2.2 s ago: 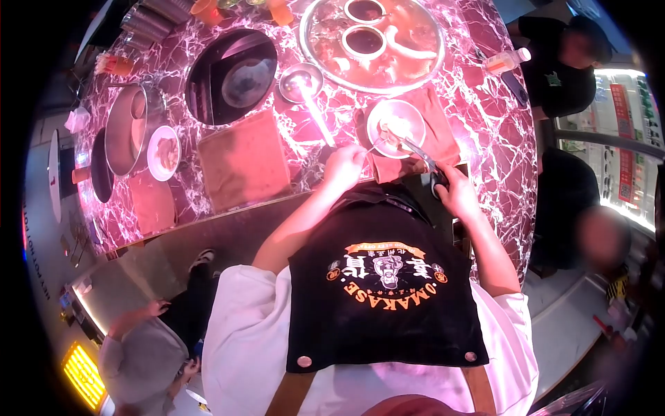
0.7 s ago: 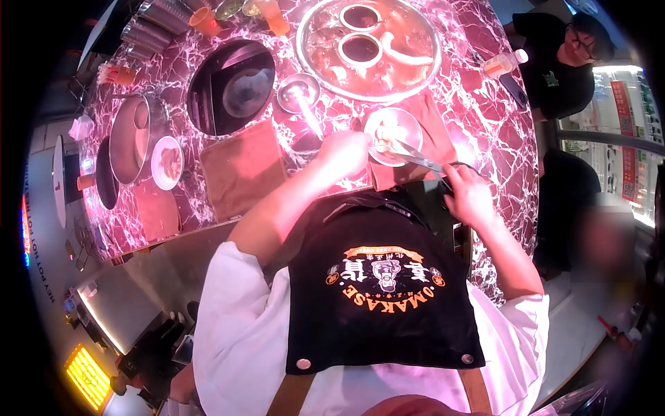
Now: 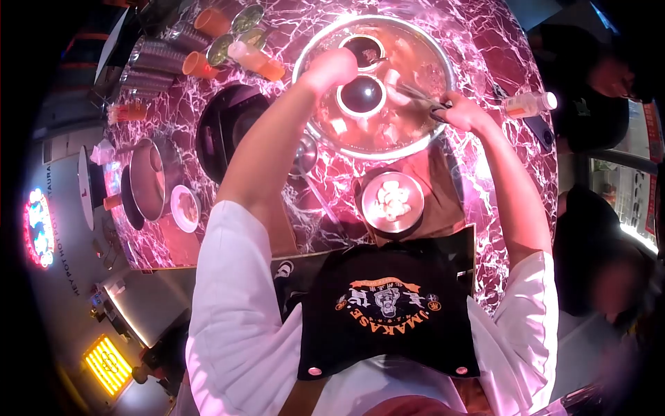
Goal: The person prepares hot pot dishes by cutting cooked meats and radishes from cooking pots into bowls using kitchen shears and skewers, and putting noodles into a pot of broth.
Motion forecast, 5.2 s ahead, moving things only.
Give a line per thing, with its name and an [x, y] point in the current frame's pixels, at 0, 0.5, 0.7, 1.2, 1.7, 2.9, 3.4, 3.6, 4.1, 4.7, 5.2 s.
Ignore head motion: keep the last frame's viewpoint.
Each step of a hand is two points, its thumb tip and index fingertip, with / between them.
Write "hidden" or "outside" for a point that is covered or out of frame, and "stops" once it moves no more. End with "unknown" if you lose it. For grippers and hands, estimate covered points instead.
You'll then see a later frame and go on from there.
black-handled kitchen shears: [428, 102] [430, 106] [427, 102] [445, 149] [415, 240] [417, 242] [430, 249] [429, 255] [420, 248] [421, 249] [426, 244]
thin two-pronged metal skewer: [369, 69] [372, 84] [380, 82] [377, 124] [363, 226] [365, 226] [364, 228] stops
pale sausage-shaped piece of meat: [392, 79] [393, 72] [402, 73] [404, 103] [377, 214] [381, 222] hidden hidden hidden hidden hidden
left hand: [347, 71]/[347, 74] [359, 92]/[361, 91] [368, 91]/[369, 91] [357, 144]/[359, 137] [346, 242]/[347, 234] [353, 234]/[354, 228] [351, 235]/[352, 228] [349, 235]/[351, 228] [355, 240]/[357, 233] [355, 237]/[356, 230] [347, 241]/[347, 235]
right hand: [434, 114]/[443, 103] [438, 126]/[446, 107] [431, 121]/[441, 103] [452, 188]/[465, 156] [420, 272]/[432, 244] [424, 269]/[432, 246] [442, 276]/[444, 254] [438, 284]/[447, 259] [428, 275]/[436, 250] [427, 277]/[438, 251] [436, 267]/[438, 247]

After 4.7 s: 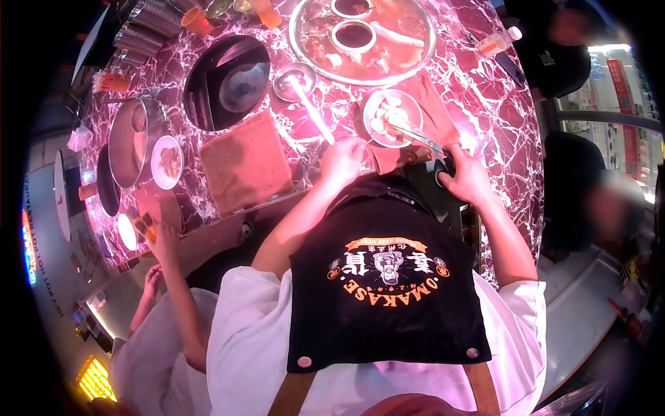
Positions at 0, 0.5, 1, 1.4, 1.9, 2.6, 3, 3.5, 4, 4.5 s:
black-handled kitchen shears: [432, 147] [435, 146] [438, 134] [427, 25] [418, 27] [416, 28] [447, 43] [433, 128] [435, 138] [429, 144]
thin two-pronged metal skewer: [373, 138] [368, 138] [360, 120] [360, 23] [366, 30] [379, 35] [375, 43] [372, 134] [367, 140] [368, 141]
pale sausage-shaped piece of meat: [388, 33] [388, 33] [388, 33] [388, 33] [385, 28] [392, 23] [392, 31] [390, 109] [388, 121] hidden
left hand: [362, 146]/[361, 142] [354, 151]/[353, 147] [341, 118]/[340, 119] [347, 23]/[343, 29] [356, 32]/[359, 34] [369, 44]/[369, 43] [361, 60]/[362, 57] [354, 148]/[357, 142] [352, 152]/[354, 147] [353, 153]/[354, 148]
right hand: [443, 176]/[449, 148] [449, 168]/[447, 149] [464, 158]/[457, 133] [445, 41]/[443, 27] [437, 38]/[429, 24] [432, 39]/[430, 25] [469, 66]/[464, 47] [448, 152]/[447, 125] [456, 160]/[449, 140] [444, 169]/[444, 143]

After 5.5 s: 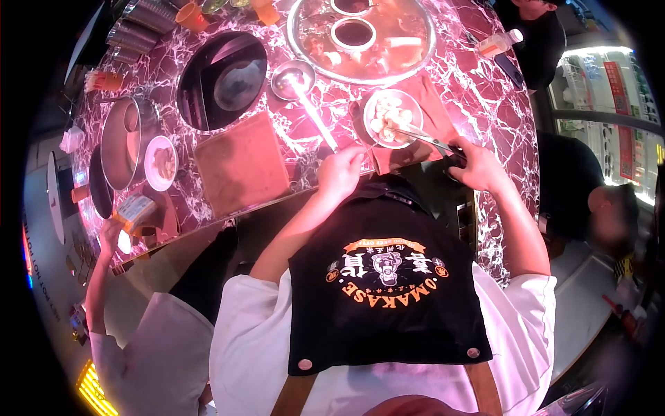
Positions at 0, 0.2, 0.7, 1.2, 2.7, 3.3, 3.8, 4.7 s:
black-handled kitchen shears: [436, 144] [430, 144] [427, 132] [430, 117] hidden hidden hidden hidden
thin two-pronged metal skewer: [374, 146] [372, 145] [374, 120] [343, 142] hidden [332, 235] [341, 236] [346, 268]
black smartphone: hidden hidden hidden hidden hidden hidden [431, 249] [344, 289]
left hand: [361, 155]/[361, 149] [360, 154]/[361, 149] [355, 128]/[350, 130] [336, 154]/[338, 148] [290, 202]/[291, 201] [334, 259]/[336, 257] [342, 261]/[344, 261] [348, 280]/[349, 278]
right hand: [454, 170]/[454, 145] [444, 165]/[443, 142] [449, 159]/[445, 137] [433, 139]/[443, 116] [361, 219]/[357, 207] [452, 264]/[425, 251] [443, 238]/[416, 249] [354, 270]/[328, 297]

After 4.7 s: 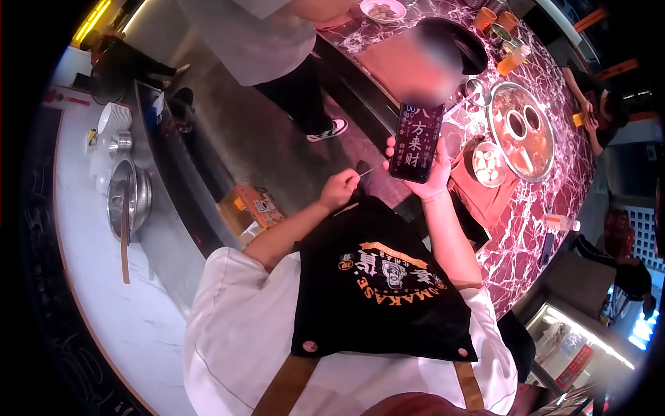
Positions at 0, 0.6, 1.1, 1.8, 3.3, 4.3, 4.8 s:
black-handled kitchen shears: hidden hidden hidden hidden [392, 60] [525, 179] [526, 187]
thin two-pronged metal skewer: [370, 171] [377, 172] [428, 148] [430, 95] [333, 90] hidden hidden
black smartphone: [417, 138] [427, 162] [456, 268] hidden hidden hidden hidden
left hand: [359, 178]/[357, 180] [366, 177]/[365, 180] [415, 151]/[412, 153] [425, 104]/[423, 106] [329, 106]/[330, 109] [513, 74]/[512, 76] [534, 98]/[532, 97]
right hand: [445, 136]/[402, 127] [452, 165]/[416, 156] [452, 243]/[435, 250] [460, 173]/[454, 190] [375, 55]/[384, 60] [524, 184]/[526, 177] [523, 194]/[529, 190]

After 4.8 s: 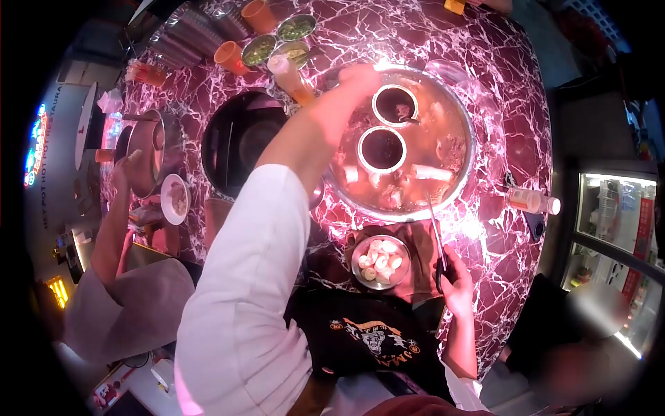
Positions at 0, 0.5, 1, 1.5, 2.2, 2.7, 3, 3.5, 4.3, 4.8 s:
black-handled kitchen shears: [441, 253] [459, 181] [444, 101] [443, 102] [438, 97] [443, 100] [447, 104] [445, 111] [454, 265] [403, 320]
thin two-pronged metal skewer: hidden [383, 81] [385, 84] [378, 98] [393, 89] hidden hidden hidden hidden [351, 277]
brownish chunk of cooked meat: hidden hidden [412, 80] [403, 78] [409, 74] hidden hidden hidden hidden [358, 276]
left hand: [369, 83]/[367, 80] [367, 85]/[369, 82] [366, 83]/[368, 80] [366, 109]/[369, 107] [380, 98]/[384, 97] [382, 103]/[386, 102] [379, 100]/[384, 100] [384, 96]/[389, 96] [381, 213]/[389, 211] [340, 283]/[348, 278]
right hand: [438, 274]/[448, 248] [461, 208]/[468, 182] [458, 123]/[454, 96] [458, 121]/[452, 99] [449, 120]/[448, 92] [453, 119]/[450, 96] [457, 120]/[450, 94] [457, 133]/[452, 105] [443, 278]/[456, 249] [405, 350]/[419, 328]

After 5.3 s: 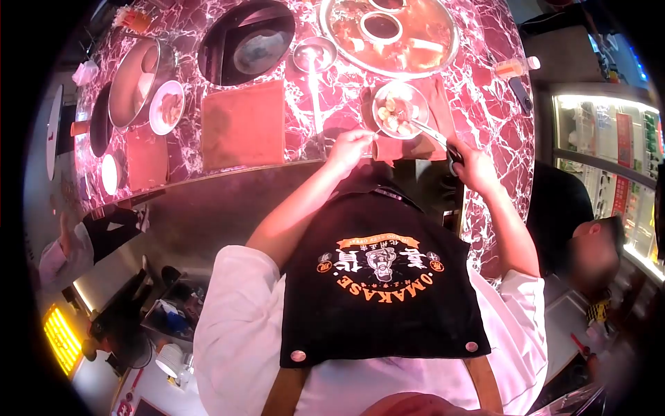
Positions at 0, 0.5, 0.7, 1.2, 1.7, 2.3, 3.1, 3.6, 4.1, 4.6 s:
black-handled kitchen shears: [439, 139] [454, 135] [452, 127] [445, 128] [441, 123] [447, 108] [332, 76] [421, 10] outside outside
thin two-pronged metal skewer: [383, 128] [380, 128] [382, 129] [384, 133] [385, 132] [230, 132] [161, 114] [252, 38] outside hidden
left hand: [372, 136]/[377, 135] [370, 138]/[373, 136] [373, 140]/[375, 138] [374, 144]/[375, 141] [374, 143]/[375, 141] [236, 160]/[237, 154] [153, 134]/[156, 128] [228, 59]/[233, 54] outside outside
right hand: [458, 166]/[453, 140] [473, 158]/[465, 134] [469, 155]/[464, 127] [469, 146]/[458, 128] [460, 145]/[454, 124] [470, 129]/[455, 105] [328, 91]/[336, 71] [428, 24]/[431, 12] [447, 6]/outside [444, 7]/outside

